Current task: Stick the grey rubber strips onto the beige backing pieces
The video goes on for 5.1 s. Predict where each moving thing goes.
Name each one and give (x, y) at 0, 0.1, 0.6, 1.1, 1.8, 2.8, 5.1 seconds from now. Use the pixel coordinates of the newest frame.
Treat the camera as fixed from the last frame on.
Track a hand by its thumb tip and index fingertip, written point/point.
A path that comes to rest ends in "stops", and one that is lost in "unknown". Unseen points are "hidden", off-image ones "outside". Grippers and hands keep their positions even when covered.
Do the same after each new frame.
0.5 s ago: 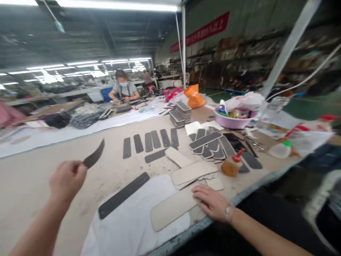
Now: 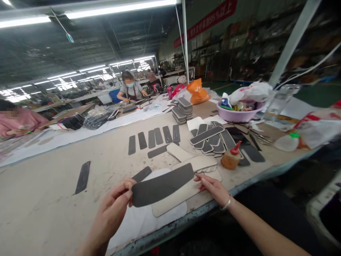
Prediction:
grey rubber strip: (163, 186) (171, 191) (178, 195) (176, 193) stops
left hand: (132, 191)/(132, 196) (140, 197)/(141, 202) (151, 206)/(149, 211) (152, 202)/(153, 207) (157, 202)/(154, 208) (153, 214)/(158, 206) (159, 214)/(161, 209)
right hand: (202, 179)/(195, 177) (203, 180)/(197, 187) (201, 187)/(208, 196) (199, 181)/(205, 190) (199, 184)/(205, 191) (199, 184)/(205, 190) (189, 202)/(189, 180)

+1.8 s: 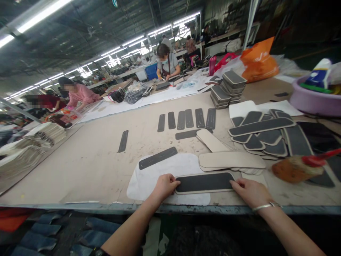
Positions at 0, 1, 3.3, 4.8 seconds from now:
grey rubber strip: (205, 183) (203, 183) (197, 181) (201, 181)
left hand: (179, 182)/(176, 185) (174, 190)/(180, 186) (181, 193)/(183, 189) (184, 186)/(185, 174)
right hand: (231, 181)/(236, 191) (232, 181)/(237, 191) (216, 195)/(220, 174) (234, 191)/(235, 174)

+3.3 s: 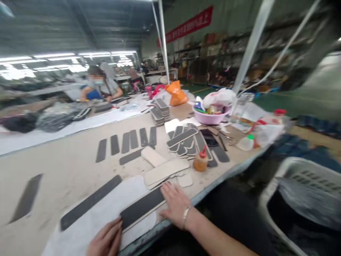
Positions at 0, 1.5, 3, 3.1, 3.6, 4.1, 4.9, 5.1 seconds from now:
beige backing piece: (144, 208) (149, 207) (168, 148) (171, 141) (176, 142) stops
grey rubber strip: (143, 207) (149, 204) (167, 146) (170, 141) (176, 142) stops
beige backing piece: hidden hidden hidden hidden (177, 165) (175, 165) (147, 219) (146, 218)
left hand: (120, 237)/(124, 229) (128, 223)/(127, 206) (166, 143)/(165, 146) (170, 140)/(168, 145) (172, 178)/(168, 159) (168, 173)/(168, 158) (93, 225)/(96, 218) (52, 246)/(59, 241)
right hand: (156, 215)/(160, 189) (171, 199)/(170, 183) (185, 187)/(176, 194) (182, 193)/(174, 198) (178, 204)/(173, 202) (177, 202)/(173, 198) (171, 216)/(164, 205) unknown

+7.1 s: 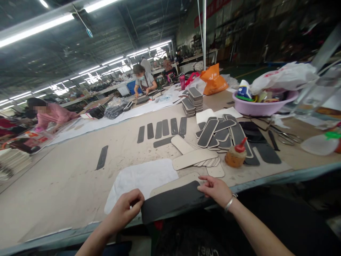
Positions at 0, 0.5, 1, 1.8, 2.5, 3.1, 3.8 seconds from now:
grey rubber strip: (173, 202) (176, 189) stops
left hand: (142, 201)/(140, 206) (150, 191)/(151, 196) (150, 191)/(152, 196) (154, 192)/(152, 195) (149, 208)/(154, 201) stops
right hand: (199, 186)/(198, 179) (197, 178)/(201, 180) stops

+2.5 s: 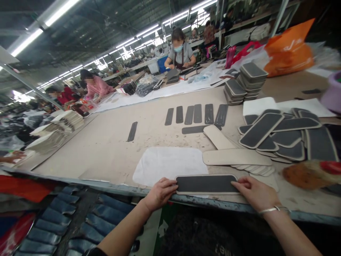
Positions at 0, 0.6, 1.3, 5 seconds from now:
right hand: (232, 182)/(239, 185) (234, 180)/(237, 184) (233, 180)/(237, 184) (245, 187)/(248, 174)

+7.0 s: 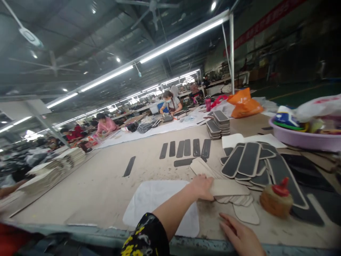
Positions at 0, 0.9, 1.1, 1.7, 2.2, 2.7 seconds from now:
beige backing piece: (226, 188) (196, 218) (192, 216) stops
grey rubber strip: (184, 162) (184, 161) (185, 162) (175, 165) (165, 192) (152, 209)
grey rubber strip: (206, 148) (206, 148) (206, 148) (198, 153) (183, 167) (178, 177)
grey rubber strip: (197, 147) (197, 147) (197, 147) (197, 147) (192, 151) (188, 154)
left hand: (215, 202)/(212, 182) (176, 168)/(173, 168) (177, 168)/(175, 167) (159, 173)/(159, 173) (144, 209)/(145, 211) (130, 231)/(132, 235)
right hand: (223, 223)/(218, 215) (217, 218)/(215, 207) (217, 217)/(215, 207) (218, 216)/(215, 206) (218, 219)/(214, 210) (186, 200)/(182, 195)

